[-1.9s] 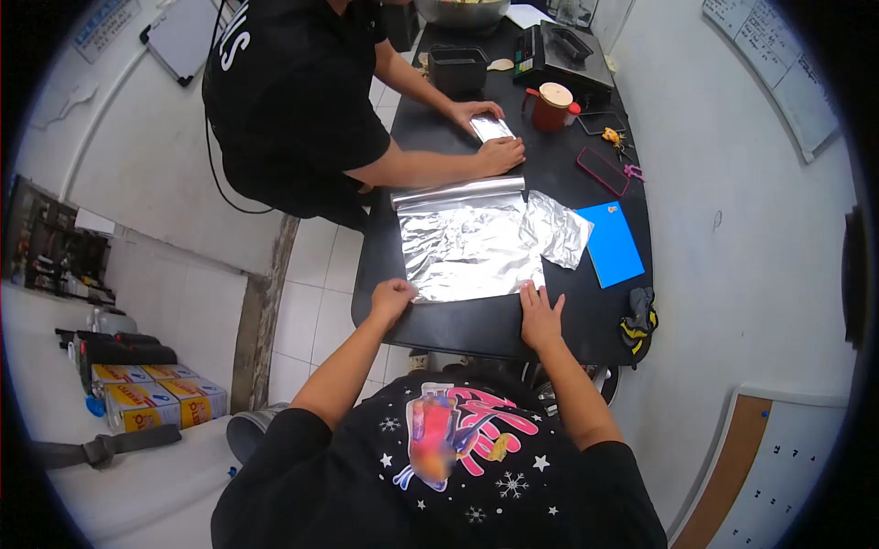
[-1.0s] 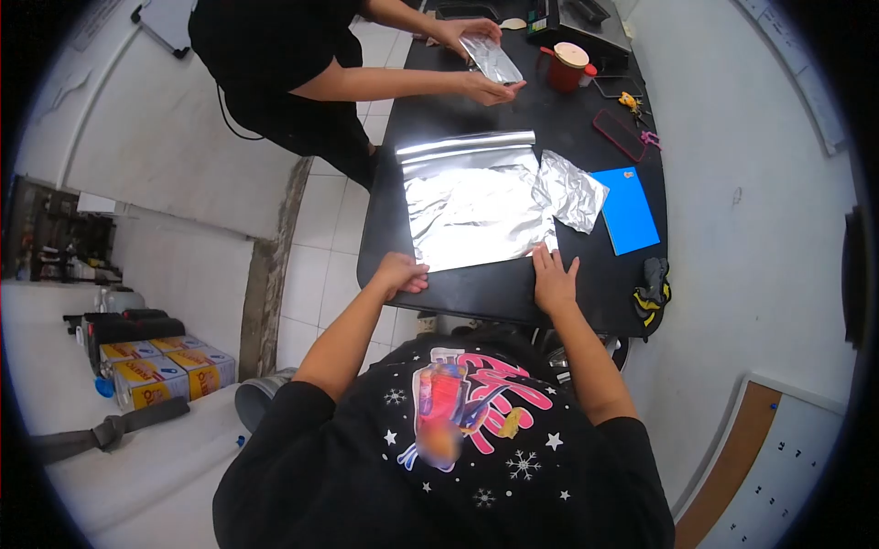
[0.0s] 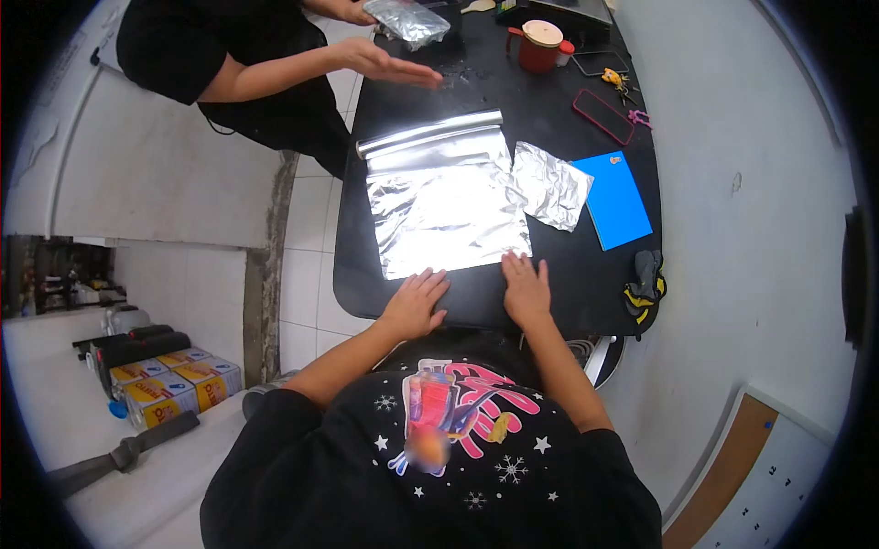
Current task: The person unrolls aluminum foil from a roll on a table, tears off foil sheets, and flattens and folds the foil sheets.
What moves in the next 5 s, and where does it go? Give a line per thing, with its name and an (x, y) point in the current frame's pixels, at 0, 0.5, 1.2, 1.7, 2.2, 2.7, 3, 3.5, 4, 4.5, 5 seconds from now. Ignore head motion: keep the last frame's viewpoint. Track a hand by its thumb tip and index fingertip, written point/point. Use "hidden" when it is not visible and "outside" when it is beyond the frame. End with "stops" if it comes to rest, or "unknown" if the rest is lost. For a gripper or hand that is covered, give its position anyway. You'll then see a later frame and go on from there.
left hand: (441, 313)/(446, 283) (416, 296)/(425, 270) (382, 305)/(397, 289) (368, 313)/(380, 299) (370, 314)/(378, 302) (384, 312)/(403, 294) (370, 310)/(388, 297) (361, 323)/(367, 305) (363, 251)/(363, 225) (389, 220)/(385, 210) (408, 226)/(402, 214)
right hand: (513, 281)/(507, 258) (524, 280)/(525, 250) (463, 301)/(457, 278) (462, 306)/(454, 286) (461, 311)/(453, 290) (462, 312)/(455, 293) (462, 311)/(455, 293) (461, 307)/(454, 292) (462, 305)/(456, 287) (462, 275)/(470, 262) (462, 267)/(476, 256)

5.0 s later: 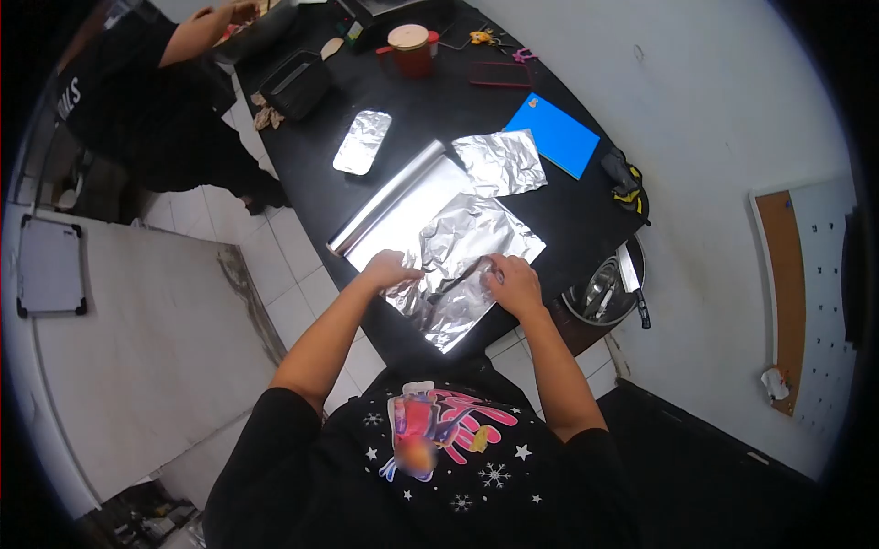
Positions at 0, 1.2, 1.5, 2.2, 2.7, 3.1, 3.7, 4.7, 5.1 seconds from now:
left hand: (421, 275)/(405, 269) (537, 245)/(526, 242) (544, 242)/(526, 240) (543, 246)/(524, 236) (543, 246)/(523, 239) (542, 243)/(523, 240) (503, 265)/(513, 245) (479, 295)/(494, 278) (481, 296)/(495, 277)
right hand: (490, 275)/(494, 258) (587, 312)/(579, 316) (584, 315)/(575, 321) (577, 319)/(565, 332) (562, 325)/(550, 338) (567, 327)/(554, 331) (565, 335)/(555, 341) (543, 360)/(537, 354) (529, 375)/(526, 368)

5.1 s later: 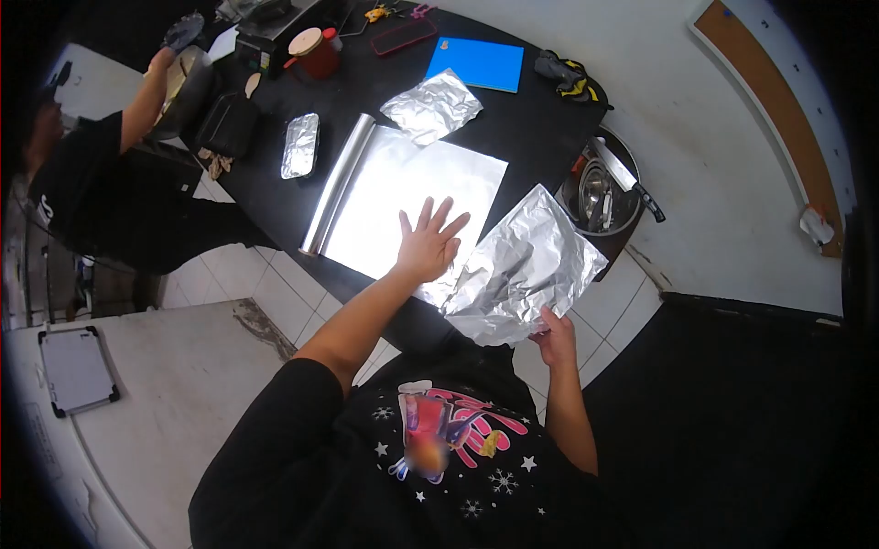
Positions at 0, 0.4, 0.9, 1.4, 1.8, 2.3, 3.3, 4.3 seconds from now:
crinkled aluminum foil sheet: (526, 268) (529, 283) (533, 303) (578, 336) (521, 300) (444, 264) (453, 225) (454, 232)
left hand: (457, 240)/(464, 216) (457, 253)/(462, 229) (458, 255)/(462, 230) (464, 291)/(468, 265) (454, 304)/(457, 278) (401, 283)/(420, 273) (411, 261)/(406, 255) (421, 271)/(413, 269)
right hand: (544, 308)/(539, 302) (537, 330)/(539, 319) (540, 351)/(547, 332) (595, 375)/(602, 348) (571, 336)/(579, 284) (513, 278)/(478, 257) (498, 218)/(504, 222) (492, 216)/(505, 211)

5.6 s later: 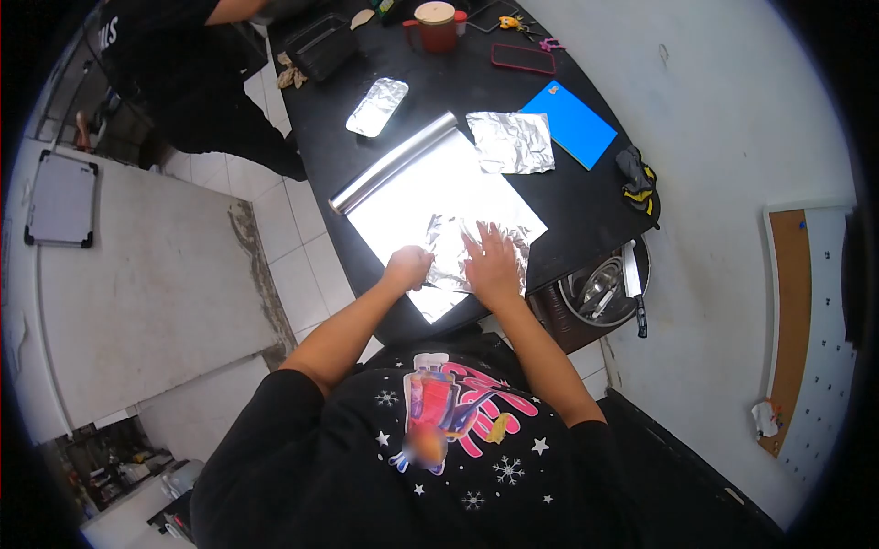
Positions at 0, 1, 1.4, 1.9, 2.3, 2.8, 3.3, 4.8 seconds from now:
left hand: (432, 255)/(424, 271) (408, 275)/(408, 259) (456, 261)/(458, 234) (445, 263)/(445, 229) (441, 282)/(445, 228) (436, 286)/(445, 228) (442, 285)/(448, 232) (420, 290)/(423, 295)
right hand: (469, 262)/(472, 233) (447, 281)/(452, 242) (450, 280)/(453, 242) (521, 258)/(535, 230) (448, 314)/(456, 277) (547, 315)/(558, 314) (510, 294)/(513, 304) (507, 298)/(507, 301)

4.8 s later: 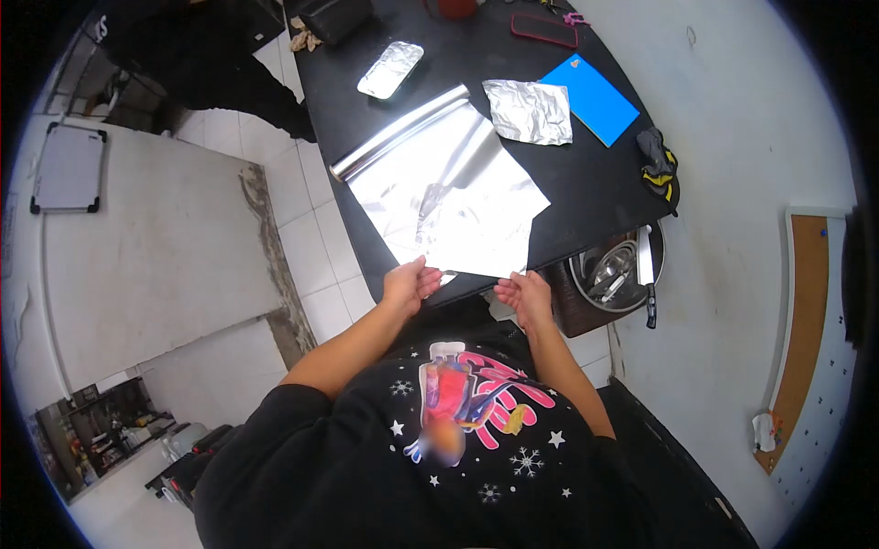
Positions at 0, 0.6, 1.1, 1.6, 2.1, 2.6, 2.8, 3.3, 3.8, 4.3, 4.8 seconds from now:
crinkled aluminum foil sheet: (475, 233) (511, 229) (529, 230) (630, 262) (566, 275) (539, 262) (525, 259) (520, 248) (516, 232) (518, 233) (516, 246)
left hand: (423, 257)/(426, 263) (429, 225)/(429, 200) (439, 222)/(439, 187) (438, 222)/(441, 186) (536, 222)/(546, 213) (508, 195)/(521, 204) (499, 187)/(512, 203) (504, 225)/(518, 209) (503, 233)/(532, 199) (515, 262)/(529, 188) (490, 215)/(497, 179)
right hand: (513, 273)/(513, 275) (551, 257)/(549, 261) (579, 248)/(576, 252) (672, 288)/(671, 289) (639, 261)/(639, 262) (611, 235)/(611, 235) (599, 233)/(599, 230) (591, 224)/(596, 213) (525, 221)/(541, 189) (529, 228)/(537, 188) (572, 232)/(566, 216)

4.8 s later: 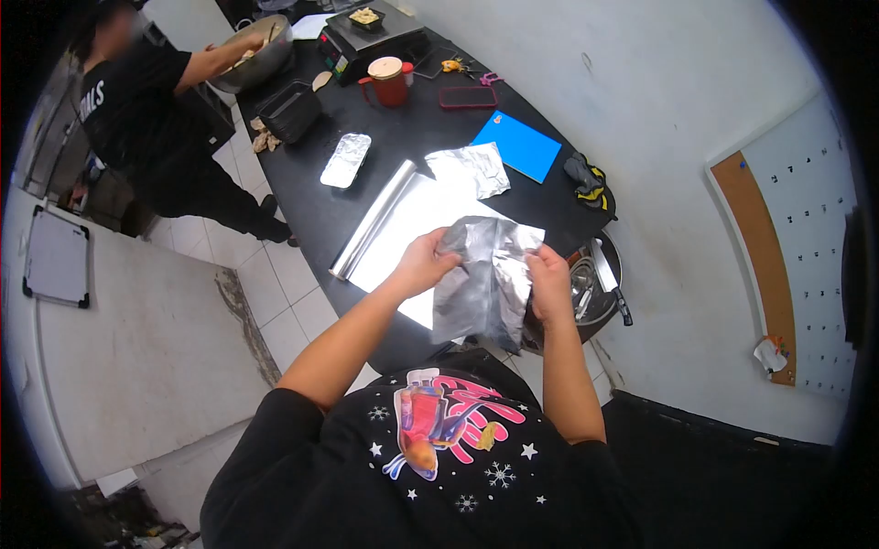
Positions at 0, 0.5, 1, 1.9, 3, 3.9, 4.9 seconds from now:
crinkled aluminum foil sheet: (485, 281) (499, 282) (506, 296) (508, 301) (501, 305) stops
left hand: (458, 262)/(457, 233) (467, 238)/(468, 216) (513, 247)/(511, 238) (525, 256)/(511, 236) (526, 256)/(512, 235) (505, 267)/(511, 253) (504, 277)/(514, 255)
right hand: (526, 256)/(518, 246) (555, 287)/(551, 286) (563, 293)/(560, 299) (564, 299)/(561, 301) (550, 311)/(546, 317) (556, 298)/(555, 305) (546, 322)/(541, 324)

